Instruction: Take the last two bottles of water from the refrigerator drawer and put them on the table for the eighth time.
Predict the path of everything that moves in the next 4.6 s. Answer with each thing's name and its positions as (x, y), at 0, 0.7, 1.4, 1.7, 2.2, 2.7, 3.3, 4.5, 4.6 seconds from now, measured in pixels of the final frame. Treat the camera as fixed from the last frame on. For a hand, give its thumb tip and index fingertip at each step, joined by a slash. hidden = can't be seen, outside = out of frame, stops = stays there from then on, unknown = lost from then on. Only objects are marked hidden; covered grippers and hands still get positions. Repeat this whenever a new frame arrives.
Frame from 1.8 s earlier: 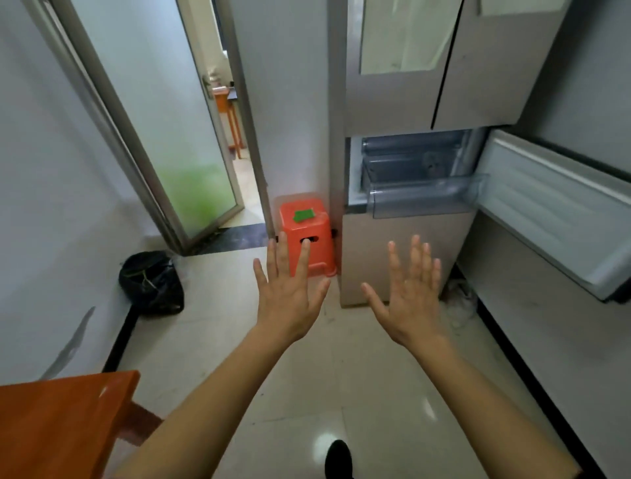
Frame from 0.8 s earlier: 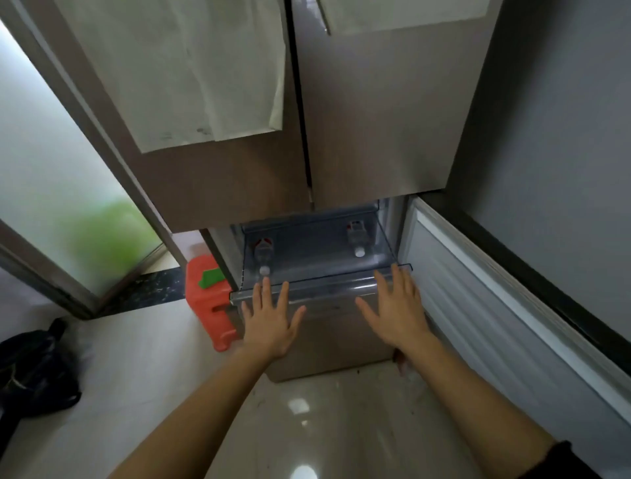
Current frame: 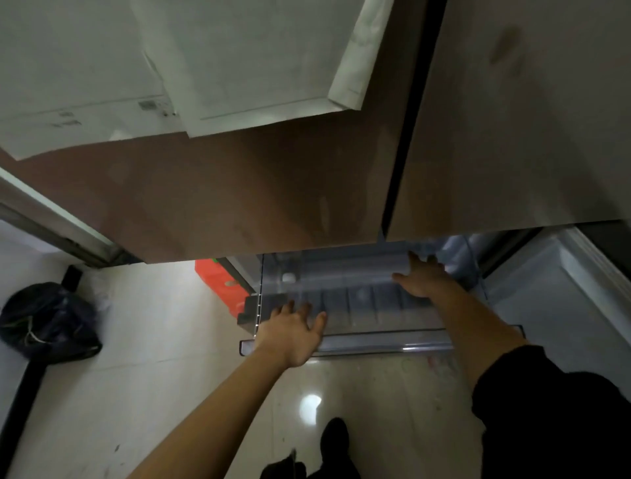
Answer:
clear water bottle with white cap: (288, 268) (297, 278) (310, 293) (322, 310) (314, 305) (212, 470) hidden hidden hidden
clear water bottle with white cap: (424, 250) (411, 263) (429, 282) (444, 294) (416, 296) (383, 401) hidden hidden hidden
left hand: (322, 314)/(312, 300) (316, 287)/(296, 268) (317, 295)/(308, 289) (333, 305)/(313, 293) (335, 315)/(301, 296) (267, 438)/(199, 412) unknown
right hand: (392, 272)/(411, 248) (384, 303)/(394, 290) (410, 287)/(413, 268) (428, 284)/(442, 269) (396, 313)/(419, 272) (343, 392)/(377, 318) outside unknown

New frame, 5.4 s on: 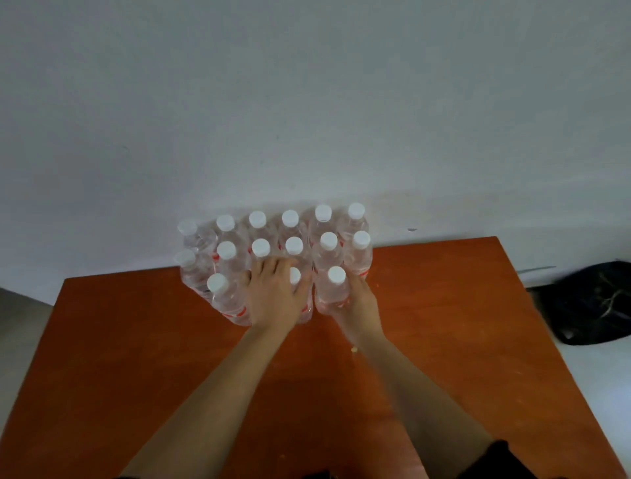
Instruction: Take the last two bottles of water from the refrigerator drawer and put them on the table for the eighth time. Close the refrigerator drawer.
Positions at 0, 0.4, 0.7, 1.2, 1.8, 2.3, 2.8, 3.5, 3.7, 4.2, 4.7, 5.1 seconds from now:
clear water bottle with white cap: (300, 293) (299, 296) (299, 297) (283, 324) (283, 324) hidden hidden hidden hidden hidden hidden hidden
clear water bottle with white cap: (332, 290) (329, 285) (328, 290) (316, 316) (316, 316) hidden hidden hidden hidden hidden hidden hidden
left hand: (309, 271)/(290, 269) (301, 285)/(291, 271) (302, 284)/(291, 268) (282, 251)/(260, 209) outside unknown
right hand: (319, 303)/(338, 266) (317, 300)/(338, 262) (320, 308)/(340, 260) (376, 264)/(413, 217) outside unknown

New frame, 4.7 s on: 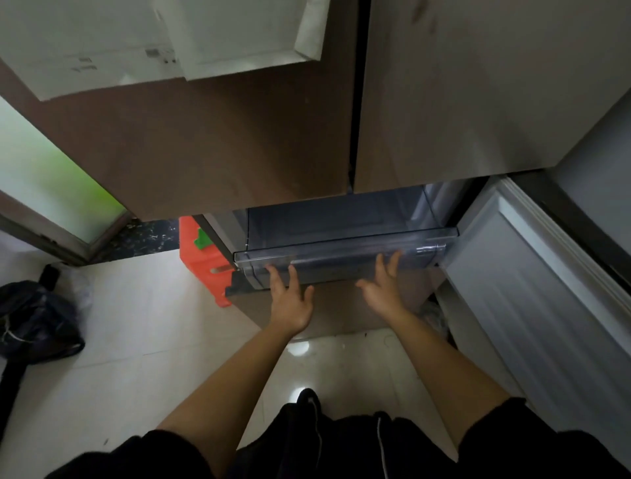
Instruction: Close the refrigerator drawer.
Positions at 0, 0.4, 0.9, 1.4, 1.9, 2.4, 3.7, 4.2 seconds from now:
clear plastic refrigerator drawer: (343, 240) (339, 222) (333, 220) (326, 224) (326, 224) (326, 224) hidden hidden
refrigerator compartment door with white lining: (542, 301) (542, 301) (542, 301) (542, 301) (593, 380) (515, 361) (347, 247) (353, 238)
left hand: (312, 286)/(290, 265) (288, 272)/(281, 237) (280, 265)/(278, 226) (432, 269)/(433, 239) outside outside/(602, 401) (214, 294)/(189, 256) (237, 271)/(200, 236)
right hand: (357, 282)/(379, 254) (362, 262)/(373, 215) (363, 248)/(369, 205) outside outside outside (319, 280)/(348, 238) (329, 276)/(341, 229)

